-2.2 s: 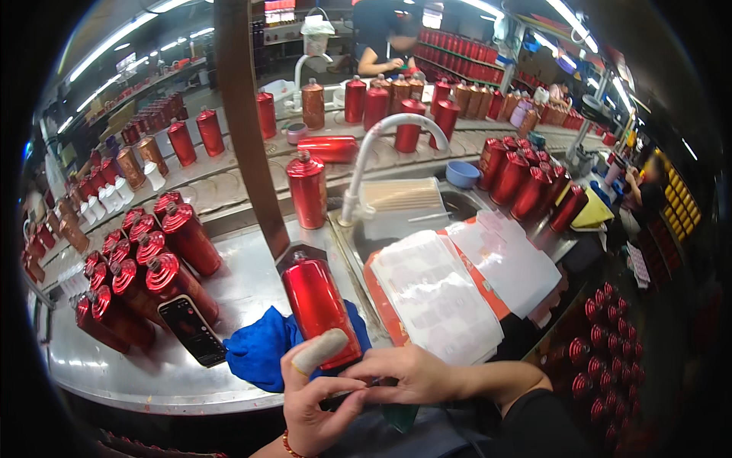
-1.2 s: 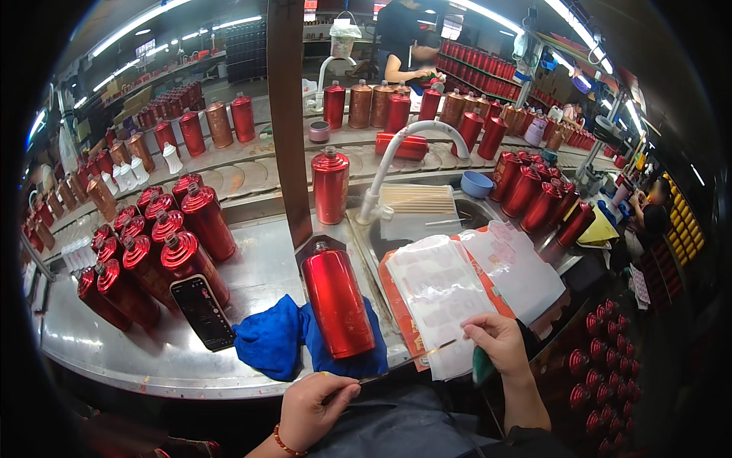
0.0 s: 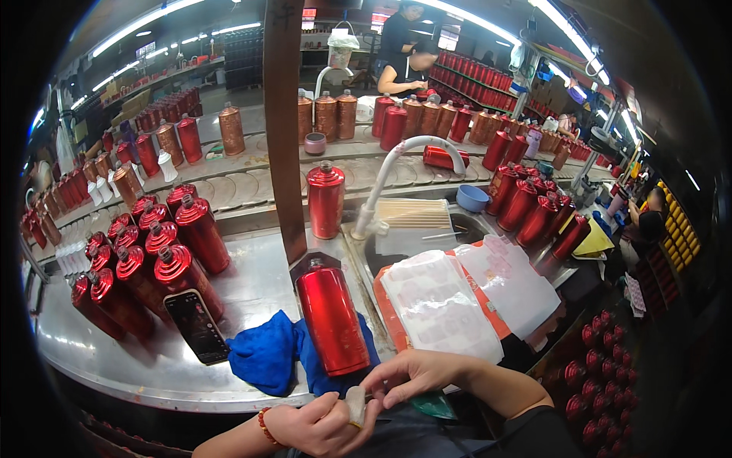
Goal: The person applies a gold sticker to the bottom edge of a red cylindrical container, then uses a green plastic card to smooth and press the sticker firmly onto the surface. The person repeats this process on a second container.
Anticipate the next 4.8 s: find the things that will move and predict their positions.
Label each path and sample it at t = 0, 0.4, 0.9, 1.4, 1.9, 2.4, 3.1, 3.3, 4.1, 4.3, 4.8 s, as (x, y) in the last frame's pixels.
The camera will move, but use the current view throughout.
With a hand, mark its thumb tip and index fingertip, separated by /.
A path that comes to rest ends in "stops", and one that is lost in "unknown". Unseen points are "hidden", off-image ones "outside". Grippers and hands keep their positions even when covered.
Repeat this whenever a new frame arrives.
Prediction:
gold sticker strip: hidden (365, 397) (356, 388) (351, 382) (380, 371) (382, 411) (367, 367) (371, 376) (355, 379) (351, 368) (363, 367)
green plastic card: (433, 405) (432, 407) (420, 401) (415, 397) (429, 391) (426, 423) (425, 382) (457, 373) (420, 387) (409, 388) (418, 387)
left hand: (358, 427)/(373, 410) (348, 428)/(363, 410) (320, 400)/(338, 390) (314, 399)/(326, 386) (317, 383)/(306, 359) (386, 423)/(371, 406) (344, 378)/(336, 375) (350, 395)/(333, 385) (330, 386)/(346, 383) (325, 379)/(328, 373) (352, 366)/(305, 326)
right hand: (385, 404)/(357, 394) (386, 408)/(380, 409) (374, 386)/(377, 386) (375, 377)/(372, 375) (390, 370)/(391, 370) (396, 410)/(386, 402) (392, 359)/(393, 357) (427, 352)/(414, 341) (370, 380)/(369, 381) (364, 371)/(366, 370) (374, 369)/(382, 367)

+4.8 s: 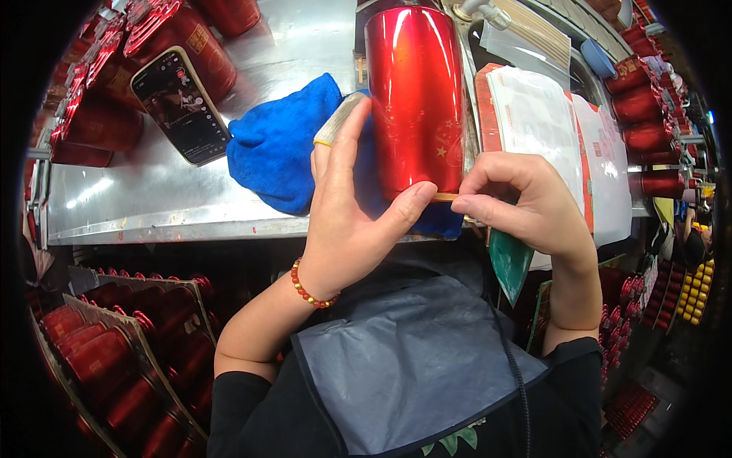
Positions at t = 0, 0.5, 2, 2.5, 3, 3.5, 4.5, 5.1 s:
gold sticker strip: (444, 197) (444, 198) (435, 198) (430, 201) (428, 201) (422, 202) (430, 205) (428, 205)
green plastic card: (510, 262) (513, 257) (504, 245) (501, 244) (498, 250) (507, 257) (498, 247) (498, 246)
left hand: (427, 189)/(367, 103) (419, 195)/(364, 108) (453, 256)/(465, 228) (384, 239)/(394, 211) (416, 193)/(409, 112) (406, 197)/(372, 110) (397, 245)/(404, 214) (381, 232)/(394, 198)
right hand: (459, 206)/(470, 207) (468, 199)/(472, 203) (457, 191)/(465, 197) (456, 196)/(470, 202) (454, 199)/(466, 204) (464, 204)/(473, 207) (455, 198)/(468, 199) (458, 201)/(470, 201)

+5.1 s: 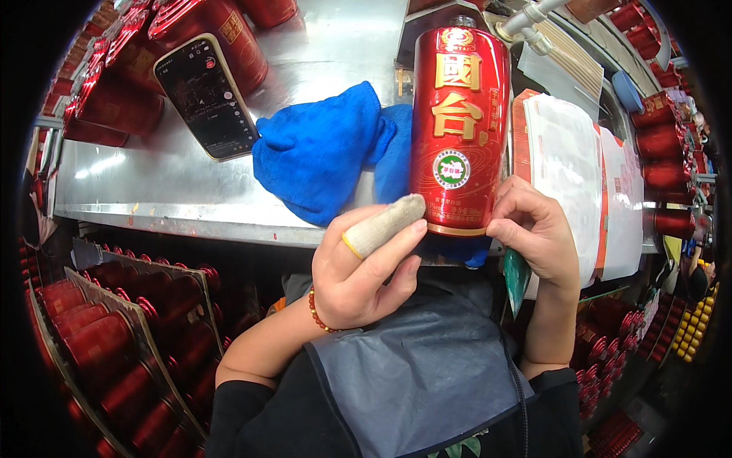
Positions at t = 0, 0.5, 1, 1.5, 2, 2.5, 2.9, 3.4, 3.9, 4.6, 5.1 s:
green plastic card: (516, 277) (513, 282) (515, 284) (514, 280) (528, 289) (520, 282) (526, 290) (515, 282) (516, 284) (514, 286) (509, 285)
left hand: (405, 252)/(425, 223) (441, 249)/(438, 196) (421, 221)/(414, 151) (440, 260)/(473, 256) (450, 232)/(436, 146) (442, 235)/(409, 143) (434, 232)/(401, 142) (412, 251)/(407, 201) (460, 233)/(485, 201) (426, 246)/(430, 204) (445, 216)/(454, 141)

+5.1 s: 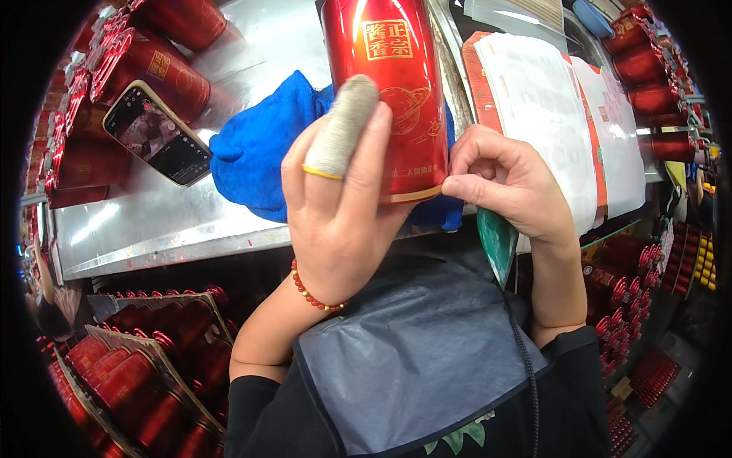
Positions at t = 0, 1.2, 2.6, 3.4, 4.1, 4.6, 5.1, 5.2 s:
green plastic card: (498, 244) (488, 246) (491, 229) (482, 85) (474, 96) (495, 77) (474, 84) (468, 80)
left hand: (411, 184)/(385, 103) (408, 193)/(339, 111) (379, 234)/(401, 219) (358, 232)/(379, 210) (380, 232)/(394, 211) (387, 235)/(396, 213) stops
right hand: (449, 187)/(458, 184) (435, 198)/(431, 130) (434, 156)/(428, 122) (410, 38)/(399, 51) (377, 52)/(389, 37) (402, 39)/(394, 37) (402, 47)/(388, 45) (388, 53)/(384, 41)

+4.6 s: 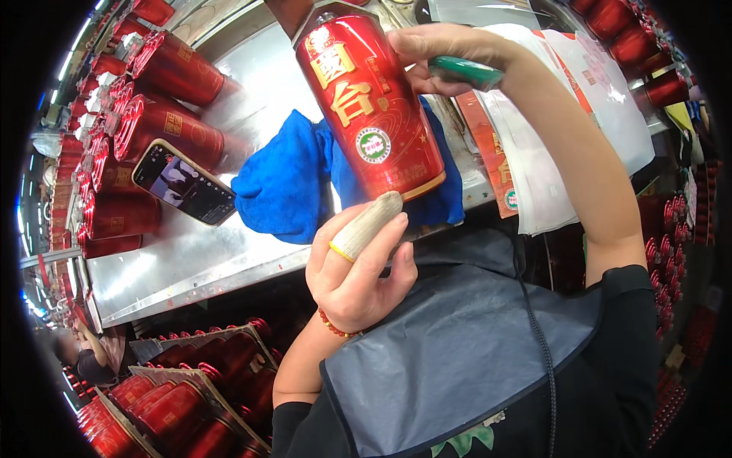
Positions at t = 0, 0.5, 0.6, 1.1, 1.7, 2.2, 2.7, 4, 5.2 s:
green plastic card: (464, 72) (450, 84) (443, 82) (433, 91) (439, 71) (443, 75) (433, 76) (441, 82) (444, 84)
left hand: (398, 238)/(400, 215) (398, 240)/(398, 215) (396, 241)/(397, 215) (399, 242)/(401, 216) (398, 241)/(404, 214) (400, 242)/(406, 216) (411, 242)/(420, 214) (410, 196)/(330, 128) (411, 203)/(332, 135)
right hand: (367, 63)/(371, 60) (372, 70)/(368, 69) (362, 78)/(364, 66) (341, 76)/(357, 53) (341, 68)/(361, 48) (360, 71)/(363, 59) (341, 72)/(345, 59) (347, 73)/(350, 59) (348, 73)/(350, 55)

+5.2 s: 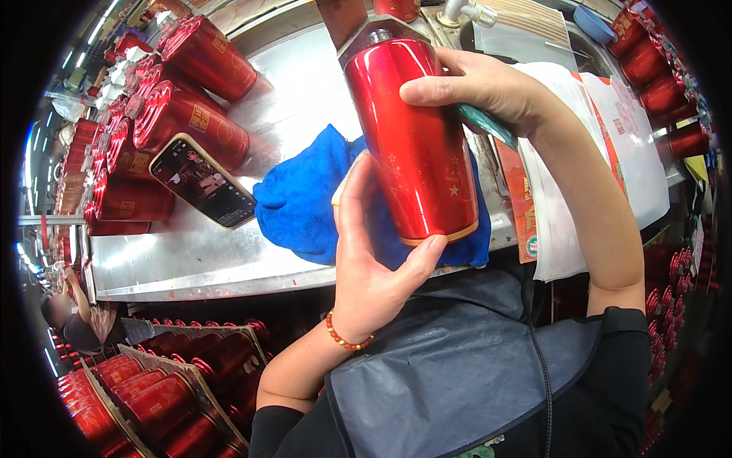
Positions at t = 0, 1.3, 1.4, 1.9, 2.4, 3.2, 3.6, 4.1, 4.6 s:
gold sticker strip: (454, 236) (449, 235) (442, 237) (436, 237) (463, 232) (455, 231) (457, 229) (453, 230) (441, 231)
green plastic card: (488, 125) (484, 119) (486, 120) (485, 116) (490, 126) (489, 131) (492, 124) (488, 135) (513, 138)
left hand: (437, 240)/(367, 157) (415, 235)/(365, 164) (406, 251)/(374, 192) (431, 270)/(455, 255) (427, 268)/(447, 257) (420, 273)/(431, 255) (425, 276)/(434, 256) (425, 275)/(433, 255) (430, 226)/(428, 175)
right hand: (400, 101)/(395, 75) (403, 101)/(374, 63) (401, 102)/(378, 58) (405, 99)/(403, 80) (398, 102)/(403, 82) (399, 110)/(410, 84) (407, 111)/(413, 86) (400, 116)/(413, 87) (432, 94)/(434, 77)

